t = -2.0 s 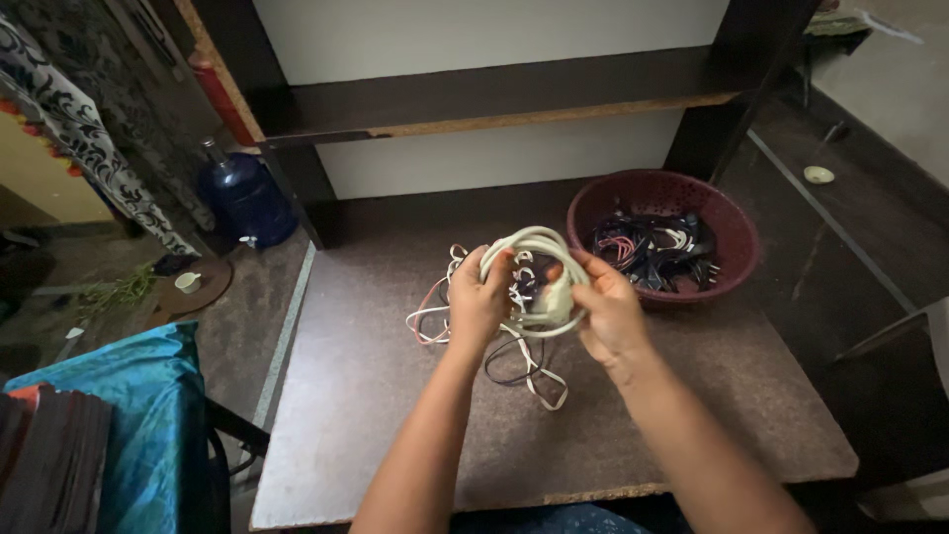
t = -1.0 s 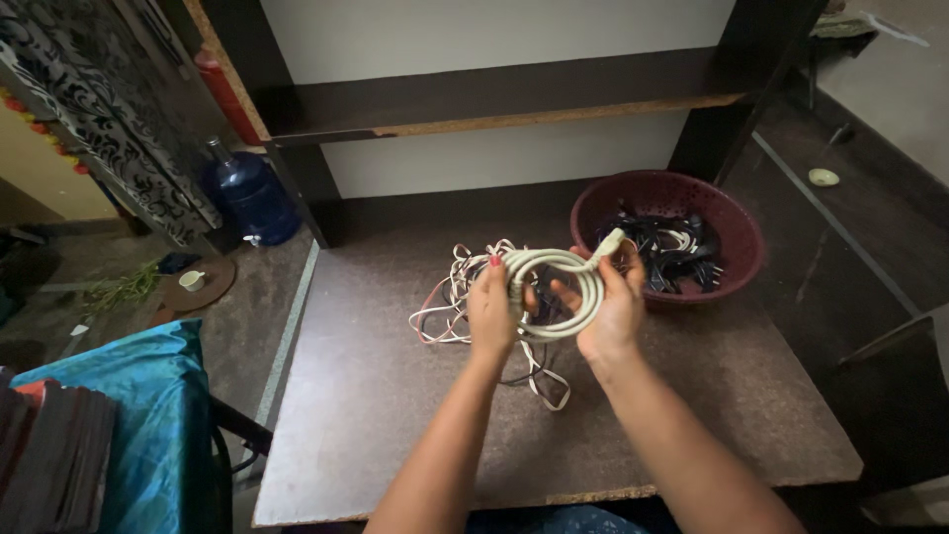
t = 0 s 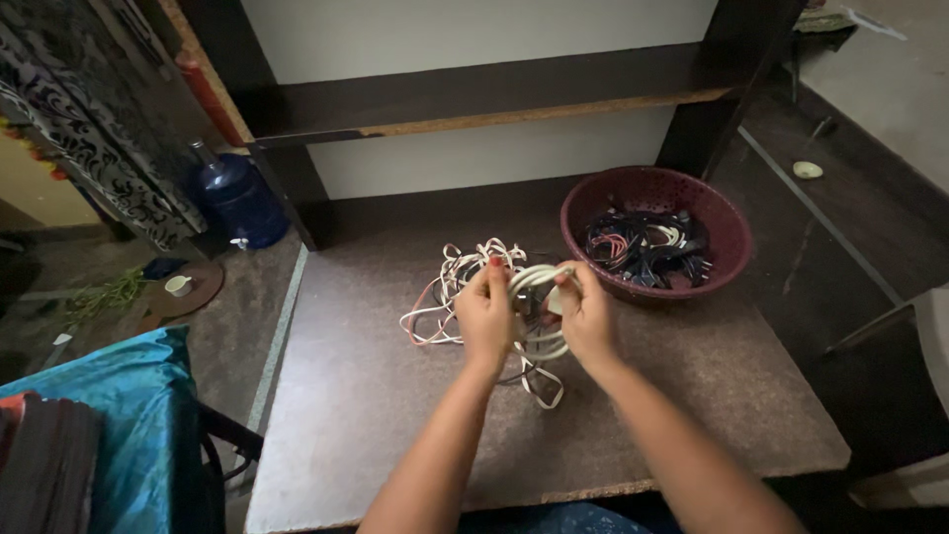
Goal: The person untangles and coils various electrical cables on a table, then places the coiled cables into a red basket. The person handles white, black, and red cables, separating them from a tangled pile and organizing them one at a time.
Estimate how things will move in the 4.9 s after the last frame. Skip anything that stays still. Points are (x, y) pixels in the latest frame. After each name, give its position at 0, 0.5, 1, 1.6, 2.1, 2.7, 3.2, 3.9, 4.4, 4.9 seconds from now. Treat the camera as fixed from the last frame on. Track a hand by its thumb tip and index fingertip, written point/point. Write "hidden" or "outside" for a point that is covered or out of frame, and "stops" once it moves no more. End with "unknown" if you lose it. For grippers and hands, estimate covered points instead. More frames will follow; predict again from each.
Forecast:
thick off-white power cord: (540, 310) (542, 294) (543, 298) (550, 285) (629, 235) (641, 253) (611, 262) stops
thin black cable: (515, 375) (515, 375) (515, 375) (515, 375) (515, 375) (515, 375) (515, 375) (497, 347) (523, 238) (503, 243)
left hand: (497, 265)/(516, 293) (471, 270)/(521, 287) (480, 268)/(518, 294) (488, 276)/(522, 282) (507, 272)/(527, 277) (482, 257)/(503, 261) (431, 258)/(443, 255) (467, 273)/(472, 267) (479, 251)/(491, 277) (387, 237)/(410, 252)
right hand: (561, 275)/(557, 275) (592, 266)/(555, 288) (578, 271)/(545, 292) (592, 268)/(565, 268) (676, 212)/(657, 216) (690, 217)/(693, 220) (549, 259)/(544, 242) (522, 340)/(523, 331) (625, 203)/(621, 204) (688, 199)/(677, 232)

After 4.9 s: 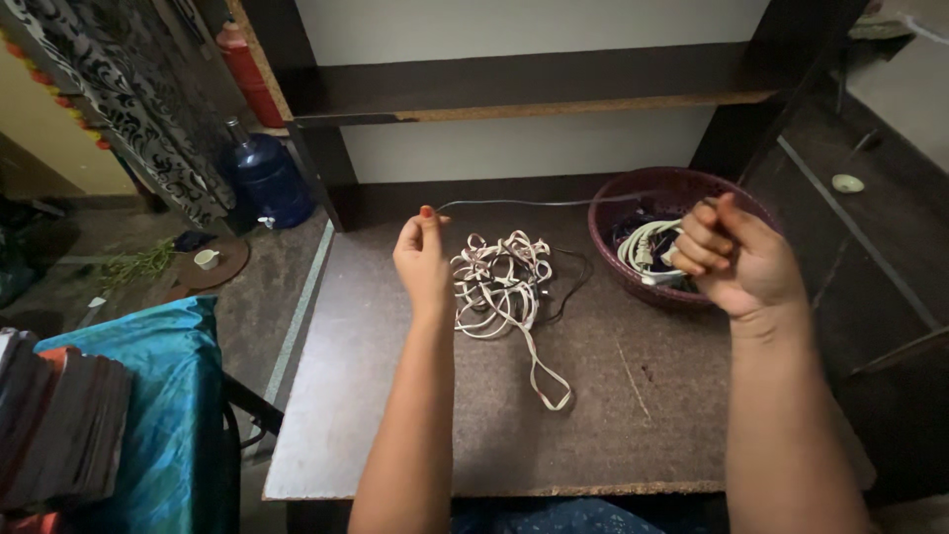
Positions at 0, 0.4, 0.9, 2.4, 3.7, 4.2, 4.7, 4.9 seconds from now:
thin black cable: (571, 203) (628, 193) (617, 272) (547, 284) (566, 291) (627, 241) (572, 283) (587, 287)
tangled pile of white, red and black cables: (500, 288) (500, 288) (500, 288) (500, 288) (500, 288) (500, 288) (479, 286) (476, 282)
left hand: (424, 212)/(444, 228) (468, 240)/(476, 253) (522, 303)/(528, 314) (551, 238)/(537, 262) (560, 255)/(553, 273) (565, 279)/(550, 285) (570, 293)/(560, 282) (559, 301)/(549, 276)
right hand: (736, 191)/(722, 225) (795, 171)/(778, 155) (700, 200)/(709, 171) (585, 257)/(566, 293) (589, 267)/(583, 309) (671, 213)/(658, 193) (573, 265)/(597, 282) (570, 294)/(586, 309)

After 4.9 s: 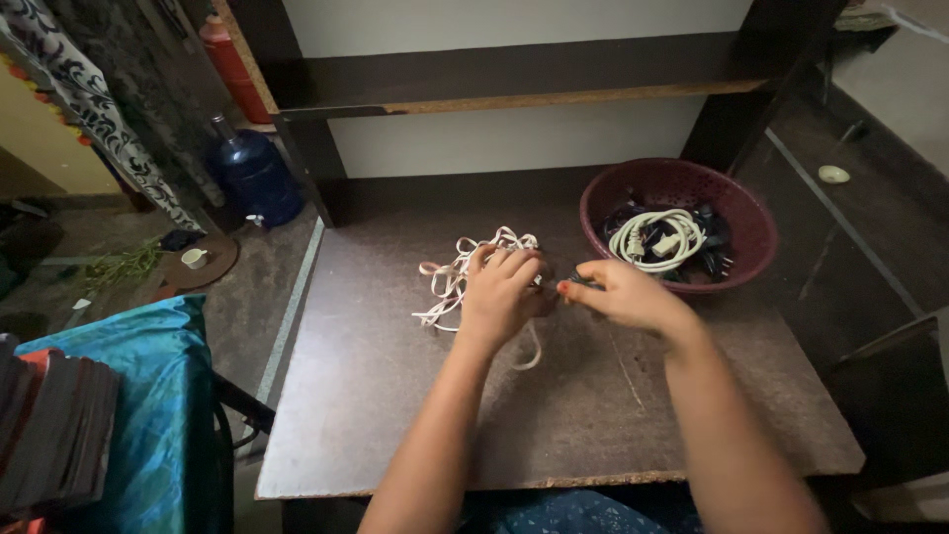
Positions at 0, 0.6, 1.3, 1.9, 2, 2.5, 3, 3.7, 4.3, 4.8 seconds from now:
thin black cable: (578, 282) (613, 237) (610, 234) (627, 217) (633, 212) (614, 204) (703, 142) (641, 215) (651, 210) (572, 286)
white USB cable: hidden (534, 273) (530, 280) (533, 280) (527, 277) (527, 270) (515, 262) (512, 283) stops
tangled pile of white, red and black cables: (466, 279) (475, 267) (499, 308) (503, 292) (502, 292) (489, 288) (461, 270) (461, 281) stops
left hand: (549, 295)/(539, 271) (533, 265)/(518, 248) (536, 253)/(525, 241) (489, 243)/(480, 230) (476, 243)/(477, 228) (594, 318)/(610, 287) (562, 309)/(530, 283) (578, 250)/(580, 252) (590, 286)/(570, 296) (529, 231)/(525, 257)
right hand: (560, 288)/(576, 303) (647, 217)/(637, 240) (627, 224)/(616, 244) (681, 202)/(665, 224) (672, 204)/(657, 226) (621, 207)/(599, 212) (733, 152)/(698, 159) (723, 204)/(707, 208) (659, 193)/(628, 194) (608, 262)/(567, 295)

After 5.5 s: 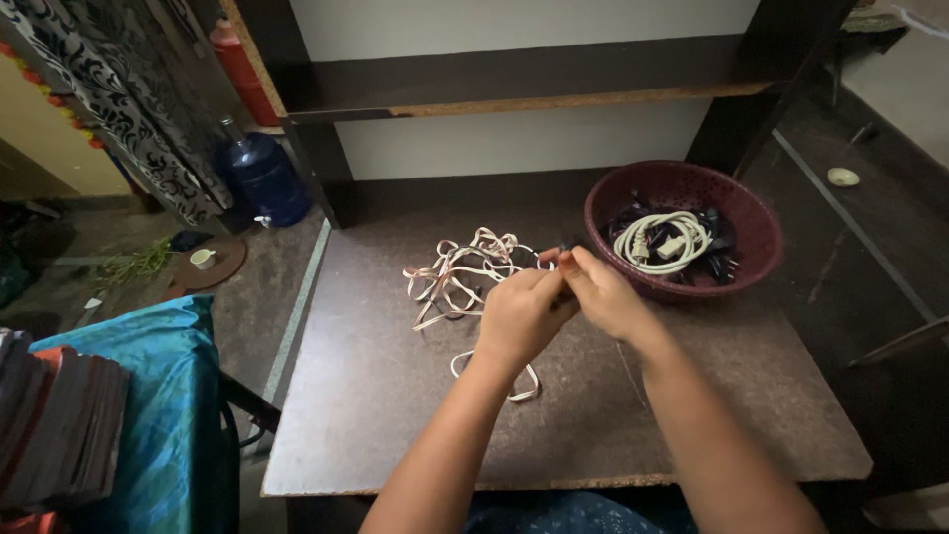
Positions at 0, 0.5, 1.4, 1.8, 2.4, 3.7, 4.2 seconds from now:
thin black cable: (568, 267) (551, 300) (525, 286) (538, 291) (543, 291) (674, 245) (695, 258)
left hand: (580, 299)/(564, 282) (576, 318)/(553, 280) (537, 256)/(528, 280) (525, 258)/(533, 279) (514, 255)/(511, 275) (479, 264)/(472, 268) (500, 265)/(491, 269)
right hand: (567, 258)/(546, 262) (565, 269)/(546, 324) (557, 270)/(545, 261) (543, 287)/(532, 270) (541, 296)/(534, 276) (663, 249)/(679, 229) (547, 297)/(549, 290)

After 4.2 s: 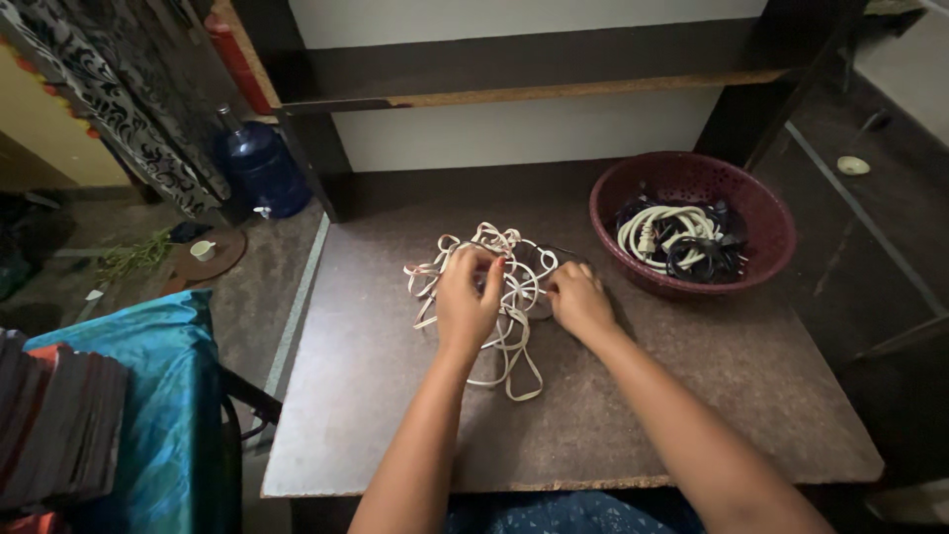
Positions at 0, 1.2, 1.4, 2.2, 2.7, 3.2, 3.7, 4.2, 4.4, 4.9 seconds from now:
white USB cable: (529, 277) (584, 254) (641, 212) (576, 259) (626, 240) (576, 286) (602, 178) (588, 193) (583, 214) (627, 230)
left hand: (502, 260)/(492, 264) (533, 227)/(544, 216) (565, 252)/(564, 255) (540, 230)/(540, 232) (579, 271)/(583, 275) (564, 232)/(547, 251) (557, 201)/(560, 239) (575, 211)/(558, 203) (572, 207)/(557, 199) (537, 197)/(550, 213)
right hand: (549, 291)/(552, 283) (597, 255)/(578, 286) (688, 194)/(676, 206) (585, 245)/(559, 265) (637, 199)/(602, 173) (573, 255)/(556, 270) (616, 148)/(591, 149) (574, 174)/(567, 185) (567, 183)/(567, 222) (619, 187)/(614, 221)

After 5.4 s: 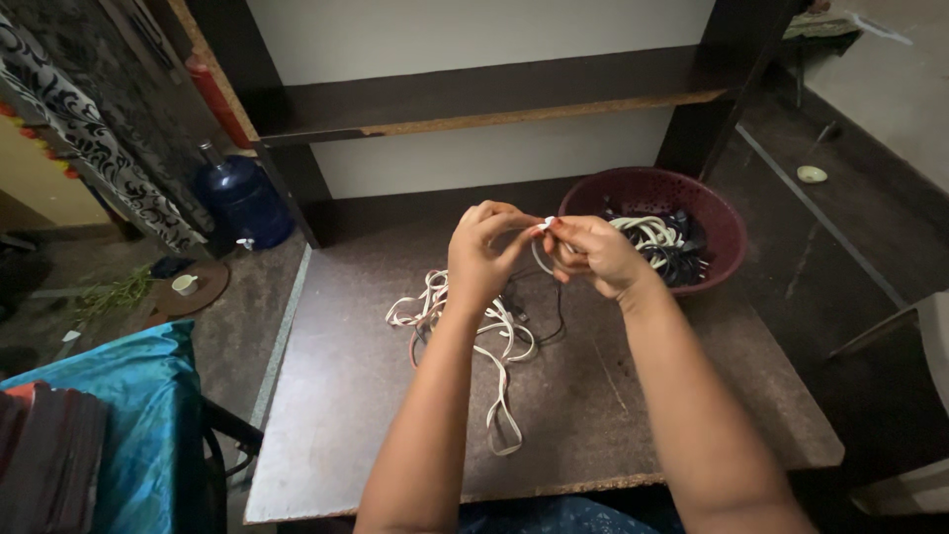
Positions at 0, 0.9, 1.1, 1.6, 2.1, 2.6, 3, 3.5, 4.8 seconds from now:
white USB cable: (547, 240) (552, 220) (552, 222) (547, 219) (555, 215) (545, 213) (550, 222) (580, 232) (575, 242)
left hand: (535, 234)/(531, 221) (518, 229)/(522, 231) (519, 223)/(521, 231) (508, 222)/(501, 232) (499, 225)/(495, 233) (509, 233)/(501, 238) (516, 234)/(509, 240) (532, 272)/(509, 249) (543, 239)/(530, 250)
right hand: (558, 217)/(550, 248) (533, 230)/(531, 218) (538, 223)/(534, 215) (535, 231)/(533, 212) (574, 198)/(572, 193) (525, 230)/(511, 202) (532, 234)/(528, 223) (571, 198)/(568, 201) (588, 188)/(575, 201)

